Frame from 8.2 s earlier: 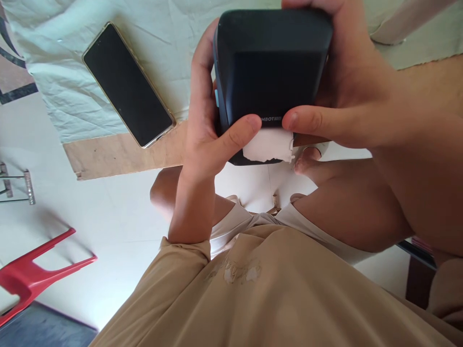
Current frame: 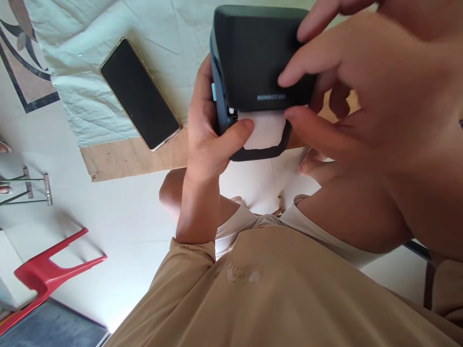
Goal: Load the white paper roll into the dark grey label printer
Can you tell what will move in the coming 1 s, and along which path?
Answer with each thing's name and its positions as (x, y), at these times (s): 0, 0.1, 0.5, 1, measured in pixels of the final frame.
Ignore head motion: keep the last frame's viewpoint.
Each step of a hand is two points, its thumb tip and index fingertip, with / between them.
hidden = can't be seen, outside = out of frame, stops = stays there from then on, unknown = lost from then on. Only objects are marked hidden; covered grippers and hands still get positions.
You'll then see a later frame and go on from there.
dark grey label printer: (260, 82) (259, 83) (267, 90) (265, 87)
white paper roll: (263, 129) (263, 132) (263, 150) (261, 145)
left hand: (227, 107)/(222, 42) (220, 99)/(219, 39) (238, 127)/(227, 40) (188, 104)/(217, 27)

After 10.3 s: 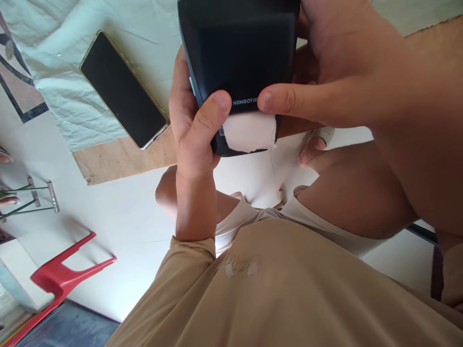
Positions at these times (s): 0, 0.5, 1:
left hand: (215, 95)/(211, 44) (218, 96)/(216, 49) (224, 96)/(219, 50)

